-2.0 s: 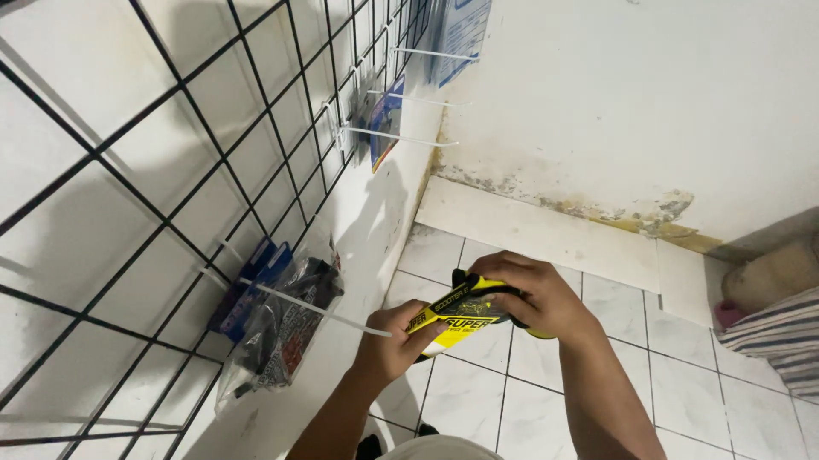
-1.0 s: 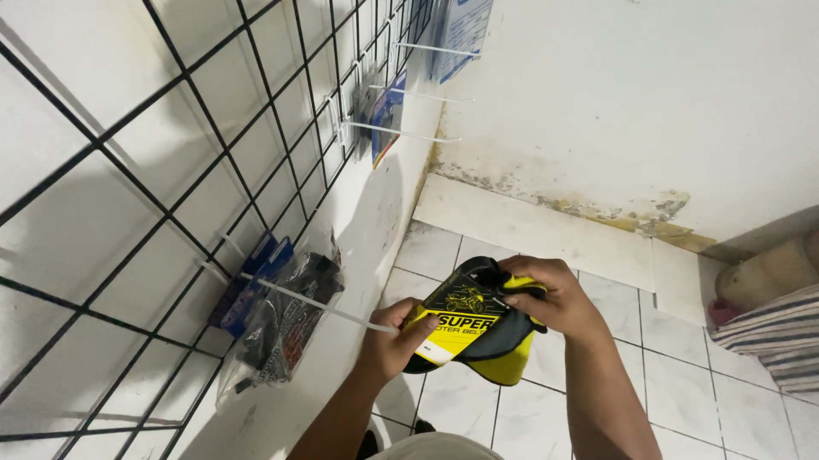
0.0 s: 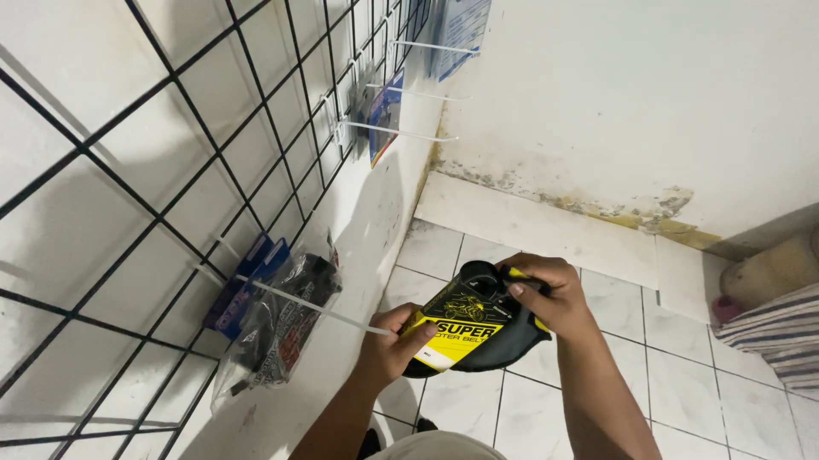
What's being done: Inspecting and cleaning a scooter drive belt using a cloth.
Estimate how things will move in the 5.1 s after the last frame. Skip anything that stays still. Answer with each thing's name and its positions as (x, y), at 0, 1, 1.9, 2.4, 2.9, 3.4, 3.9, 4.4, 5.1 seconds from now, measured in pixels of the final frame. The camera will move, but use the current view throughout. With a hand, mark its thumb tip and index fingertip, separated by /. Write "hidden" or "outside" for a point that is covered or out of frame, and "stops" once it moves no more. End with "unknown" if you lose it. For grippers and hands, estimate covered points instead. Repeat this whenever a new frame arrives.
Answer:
scooter drive belt in yellow and black sleeve: (461, 325) (448, 307) (442, 295) (445, 292) (444, 290) (454, 285) (453, 279) (459, 285) (450, 285)
grey and yellow cloth: (517, 330) (479, 316) (471, 305) (488, 362) (470, 324) (468, 338) (517, 381) (500, 382) (459, 330)
left hand: (433, 330)/(433, 331) (446, 337)/(434, 299) (432, 324)/(427, 288) (430, 311)/(432, 286) (426, 308)/(435, 281) (436, 306)/(446, 281) (436, 292)/(441, 283) (440, 300)/(447, 287) (434, 301)/(447, 280)
right hand: (513, 291)/(504, 279) (484, 306)/(480, 285) (461, 321)/(468, 277) (505, 337)/(479, 311) (485, 321)/(480, 297) (491, 310)/(484, 300) (518, 314)/(515, 320) (519, 326)/(524, 334) (475, 309)/(473, 299)

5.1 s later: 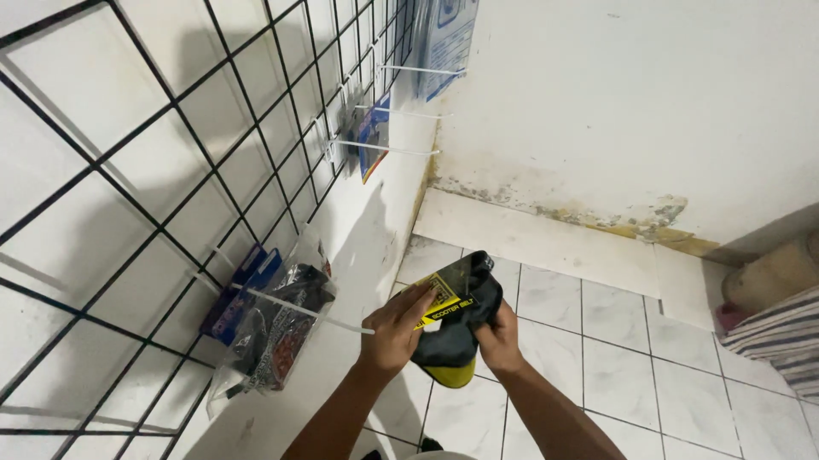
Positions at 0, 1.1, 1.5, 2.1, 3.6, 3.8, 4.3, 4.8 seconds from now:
scooter drive belt in yellow and black sleeve: (443, 294) (432, 298) (428, 302) (450, 319) (453, 341) (450, 342) (474, 330) (476, 307)
grey and yellow cloth: (456, 340) (490, 317) (475, 320) (514, 384) (497, 401) (512, 393) (508, 310) (469, 278)
left hand: (428, 310)/(439, 290) (426, 325)/(422, 295) (427, 328)/(419, 294) (429, 334)/(437, 319) (437, 351)/(440, 345) (431, 352)/(433, 346) (456, 341)/(461, 332) (459, 337)/(466, 306)
right hand: (470, 318)/(468, 309) (504, 290)/(498, 264) (487, 313)/(473, 283) (501, 357)/(484, 327) (499, 442)/(495, 421) (511, 413)/(502, 389) (507, 287)/(492, 249) (501, 306)/(492, 276)

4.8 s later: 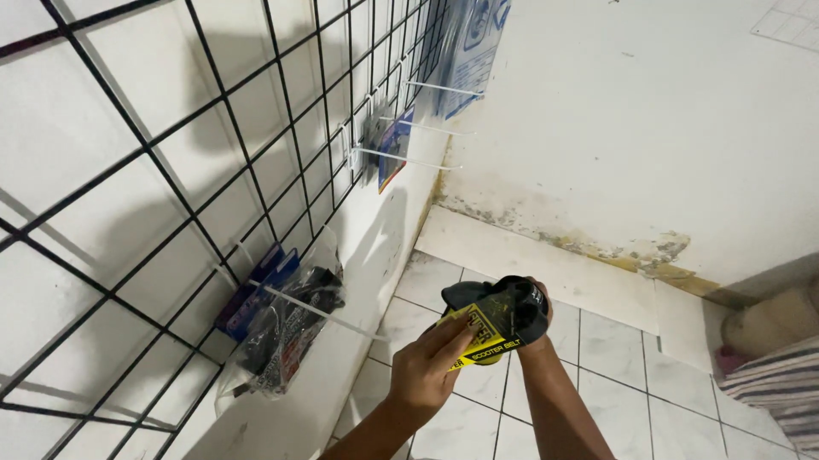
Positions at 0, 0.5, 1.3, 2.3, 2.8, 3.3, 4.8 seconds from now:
scooter drive belt in yellow and black sleeve: (484, 327) (461, 318) (450, 316) (449, 312) (465, 329) (471, 341) (451, 320)
grey and yellow cloth: (476, 299) (536, 393) (504, 378) (520, 302) (521, 291) (506, 296) (507, 324)
left hand: (464, 356)/(475, 325) (447, 332)/(449, 322) (439, 332)/(440, 304) (440, 341)/(437, 326) (454, 357)/(456, 330) (457, 371)/(460, 345) (444, 350)/(441, 330)
right hand: (506, 329)/(499, 299) (542, 360)/(548, 365) (524, 355)/(502, 323) (532, 301)/(525, 263) (539, 270)/(526, 242) (490, 309)/(489, 296) (528, 300)/(503, 279)

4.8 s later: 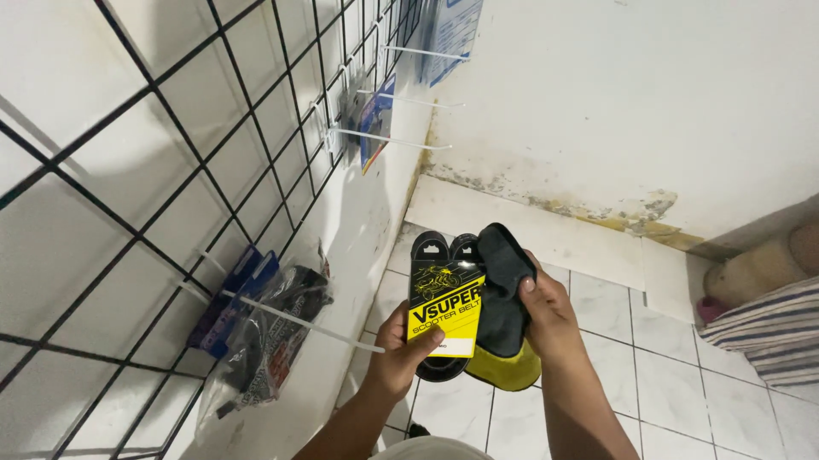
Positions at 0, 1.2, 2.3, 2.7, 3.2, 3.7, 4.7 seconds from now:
scooter drive belt in yellow and black sleeve: (445, 304) (456, 304) (450, 297) (454, 293) (440, 301) (468, 321) (463, 318)
grey and yellow cloth: (504, 307) (508, 284) (510, 291) (465, 289) (475, 276) (510, 296) (504, 287)
left hand: (439, 336)/(436, 315) (450, 335)/(446, 315) (449, 326)/(442, 293) (460, 348)/(443, 297) (449, 332)/(441, 297) (463, 350)/(462, 324) (457, 346)/(458, 318)
right hand: (526, 281)/(498, 259) (541, 260)/(521, 243) (491, 302)/(502, 260) (445, 343)/(452, 290) (466, 308)/(478, 262) (515, 306)/(492, 280) (507, 307)/(495, 279)

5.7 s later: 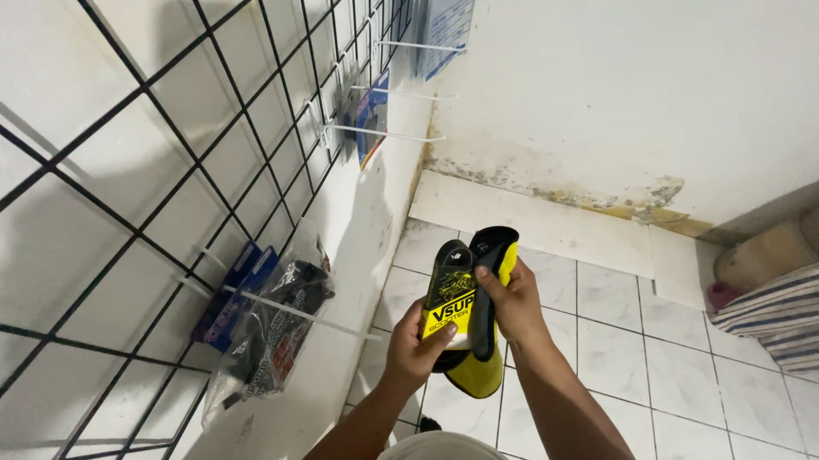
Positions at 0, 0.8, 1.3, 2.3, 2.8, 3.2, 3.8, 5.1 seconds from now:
scooter drive belt in yellow and black sleeve: (450, 304) (438, 259) (453, 316) (450, 288) (449, 271) (445, 280) (454, 281) (460, 280)
grey and yellow cloth: (486, 307) (470, 336) (499, 317) (492, 259) (481, 274) (474, 270) (471, 296) (462, 324)
left hand: (451, 330)/(448, 303) (425, 278)/(400, 252) (450, 328)/(435, 312) (454, 301)/(446, 293) (454, 291)/(443, 283) (455, 309)/(438, 293) (441, 295)/(438, 275) (435, 292)/(439, 273)
right hand: (480, 272)/(481, 265) (484, 283)/(482, 279) (481, 305)/(468, 296) (486, 258)/(479, 259) (468, 285)/(471, 267) (469, 277)/(471, 255) (472, 305)/(465, 277) (486, 310)/(476, 279)

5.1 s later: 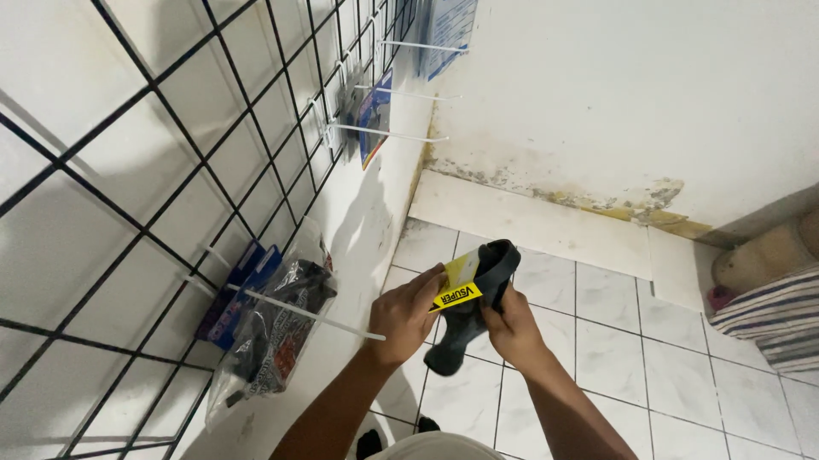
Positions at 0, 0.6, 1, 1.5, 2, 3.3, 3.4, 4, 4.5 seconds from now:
scooter drive belt in yellow and black sleeve: (462, 284) (464, 292) (461, 288) (449, 275) (448, 286) (451, 296) (451, 295) (444, 290) (452, 295)
grey and yellow cloth: (463, 327) (495, 404) (470, 378) (493, 323) (482, 335) (494, 294) (495, 293) (487, 304) (492, 294)
left hand: (438, 295)/(441, 276) (438, 285)/(436, 284) (437, 291)/(438, 278) (435, 304)/(430, 276) (436, 316)/(431, 286) (450, 324)/(438, 301) (448, 323)/(436, 300) (442, 320)/(428, 292) (450, 325)/(433, 293)
right hand: (487, 313)/(478, 282) (526, 349)/(495, 342) (482, 348)/(478, 320) (497, 297)/(496, 270) (494, 296)/(487, 280) (489, 281)/(486, 271) (497, 282)/(490, 264) (501, 296)/(486, 261) (505, 293)/(483, 262)

